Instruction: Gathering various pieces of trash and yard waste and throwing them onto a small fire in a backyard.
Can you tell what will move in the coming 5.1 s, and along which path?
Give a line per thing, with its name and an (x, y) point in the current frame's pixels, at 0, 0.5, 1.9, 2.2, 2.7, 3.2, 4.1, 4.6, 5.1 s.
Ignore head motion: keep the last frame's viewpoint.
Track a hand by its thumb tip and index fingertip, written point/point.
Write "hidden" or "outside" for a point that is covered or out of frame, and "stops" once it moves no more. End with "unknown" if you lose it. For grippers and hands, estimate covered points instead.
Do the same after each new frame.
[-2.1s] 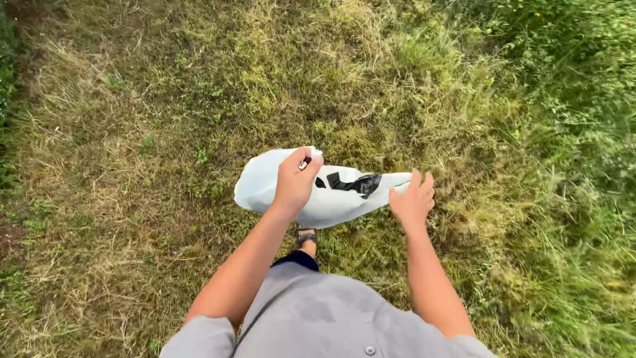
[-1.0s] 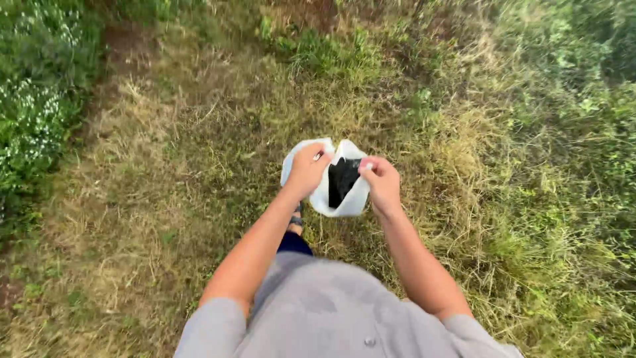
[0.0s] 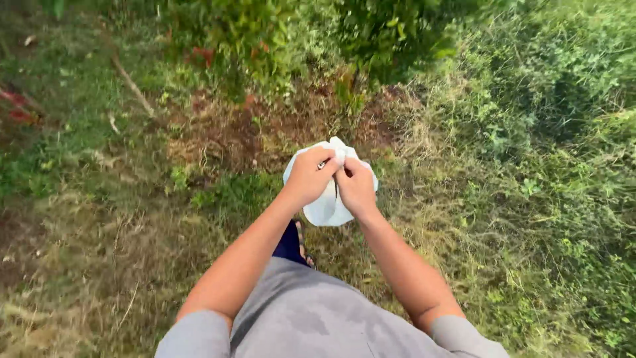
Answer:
white plastic shopping bag: (330, 194) (318, 15) outside outside outside outside outside outside outside
small lighter: (322, 165) outside hidden hidden outside outside outside outside outside
left hand: (338, 162)/(337, 158) outside outside outside outside outside outside outside outside
right hand: (335, 166)/(335, 167) outside outside outside outside outside outside outside outside

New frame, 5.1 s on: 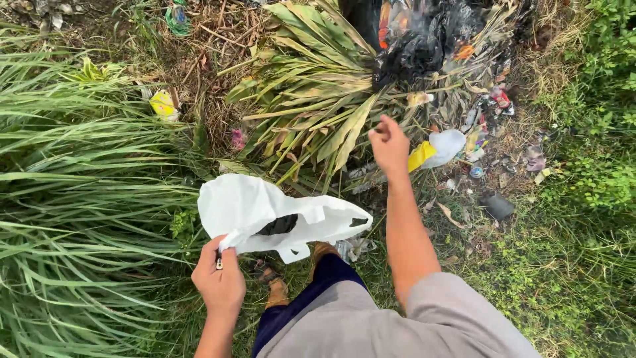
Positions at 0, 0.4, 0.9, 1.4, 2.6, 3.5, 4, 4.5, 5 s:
white plastic shopping bag: (273, 214) (239, 264) (198, 281) (258, 253) (286, 216) (204, 327) outside (190, 343) (255, 289)
small lighter: (219, 262) (203, 294) (178, 302) (198, 264) (233, 265) (175, 331) outside outside (195, 303)
crumpled black plastic bag: (278, 226) (268, 236) (251, 243) (434, 142) (468, 32) (484, 42) stops
white paper food box: hidden hidden hidden hidden hidden hidden hidden (196, 313) (416, 198)
left hand: (228, 246)/(226, 237) (216, 278)/(217, 266) (190, 290)/(192, 278) (208, 253)/(209, 241) (243, 250)/(239, 241) (187, 324)/(191, 310) outside outside (207, 291)/(208, 277)
right hand: (373, 132)/(383, 117) (271, 256)/(270, 235) (251, 266)/(252, 252) (515, 164)/(513, 153) (460, 76)/(484, 70) (259, 296)/(255, 289) (225, 302)/(230, 295) (210, 283)/(213, 276) (434, 198)/(432, 194)

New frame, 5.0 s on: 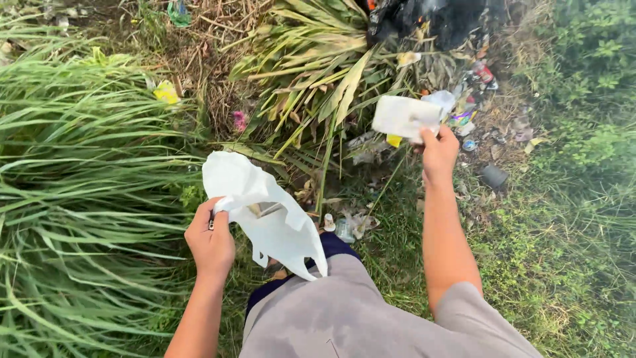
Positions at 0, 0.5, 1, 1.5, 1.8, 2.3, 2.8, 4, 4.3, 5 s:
white plastic shopping bag: (266, 211) (277, 172) (250, 188) (240, 262) (264, 305) outside outside outside outside (280, 339)
small lighter: (212, 222) (234, 220) (212, 227) (204, 275) (202, 326) outside outside hidden hidden hidden
white paper food box: (405, 117) outside outside stops
clear plastic container: hidden hidden (268, 213) (268, 213) (268, 213) (268, 213) (270, 333) outside (364, 336) (229, 179)
clear plastic container lid: hidden hidden hidden hidden hidden hidden hidden outside outside (462, 357)
left hand: (222, 211)/(223, 200) (242, 207)/(238, 197) (222, 215)/(219, 203) (216, 268)/(220, 255) (219, 323)/(225, 308) outside outside outside outside (259, 275)/(208, 278)
right hand: (423, 128)/(421, 126) (411, 10)/outside (360, 166)/(362, 158) (333, 255)/(334, 245) (333, 312)/(333, 304) outside outside outside outside (491, 303)/(497, 313)

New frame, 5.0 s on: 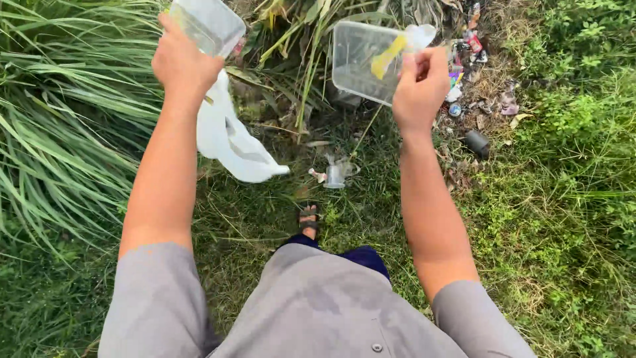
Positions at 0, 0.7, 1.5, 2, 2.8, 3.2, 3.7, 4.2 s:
white plastic shopping bag: (229, 141) (239, 128) (417, 81) (348, 169) (373, 161) (390, 86) (446, 129) (427, 177)
clear plastic container: (209, 25) (296, 51) outside outside outside stops
clear plastic container lid: (370, 62) (368, 55) outside outside outside stops
left hand: (215, 59)/(165, 20) (315, 82)/(301, 28) (432, 99)/(406, 97) (367, 181)/(354, 184) (362, 183)/(347, 189) (406, 117)/(399, 107) (426, 124)/(426, 117) (426, 144)/(413, 147)
right hand: (409, 54)/(413, 64) (374, 66)/(384, 41) outside outside outside (422, 68)/(418, 62) (435, 137)/(429, 117) (442, 127)/(441, 125)

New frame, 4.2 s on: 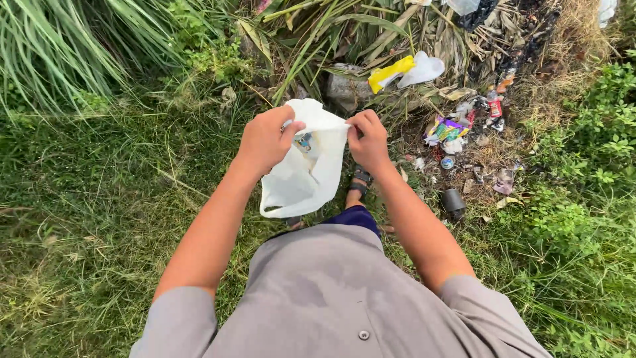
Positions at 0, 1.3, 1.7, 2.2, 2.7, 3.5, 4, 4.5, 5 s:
white plastic shopping bag: (303, 164) (408, 109) (419, 80) (389, 7) (399, 33) (371, 34) outside outside outside
small lighter: hidden (323, 86) (365, 51) (356, 36) (348, 48) (285, 21) (300, 26) (312, 31) (317, 40)
clear plastic water bottle: (304, 142) hidden (463, 46) outside outside stops
left hand: (301, 123)/(289, 121) (347, 81)/(336, 88) (381, 43)/(372, 52) (367, 26)/(360, 34) (358, 38)/(352, 46) (309, 9)/(301, 18) (339, 2)/(333, 5) (324, 20)/(320, 21) (330, 32)/(327, 33)
right hand: (351, 129)/(348, 124) (332, 152)/(324, 138) (475, 67)/(481, 32) outside (456, 5)/outside (442, 38)/(441, 29) outside outside outside

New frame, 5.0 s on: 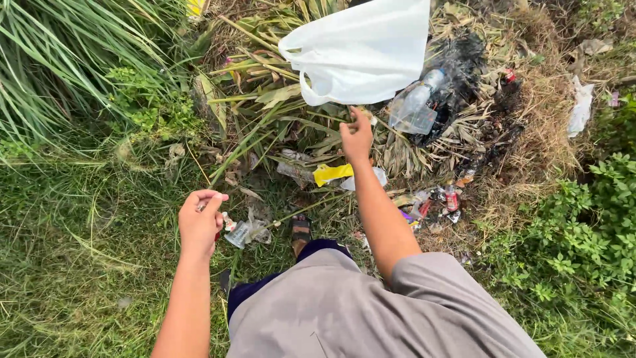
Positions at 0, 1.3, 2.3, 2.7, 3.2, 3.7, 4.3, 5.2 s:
small lighter: (201, 206) (259, 227) (259, 218) (267, 215) (267, 219) (274, 217) (210, 291) outside
yellow wrapper with white plastic: (345, 176) (375, 151) (439, 84) (433, 107) (423, 91) (423, 91) hidden hidden
left hand: (218, 196)/(217, 195) (274, 222)/(273, 221) (273, 213)/(271, 213) (280, 211)/(277, 210) (281, 215)/(278, 214) (286, 212)/(283, 210) (224, 287)/(222, 282) outside
right hand: (343, 127)/(353, 110) (388, 166)/(392, 164) (449, 96)/(456, 91) (437, 127)/(443, 124) (411, 114)/(424, 109) (398, 160)/(403, 156) (352, 288)/(355, 284) outside

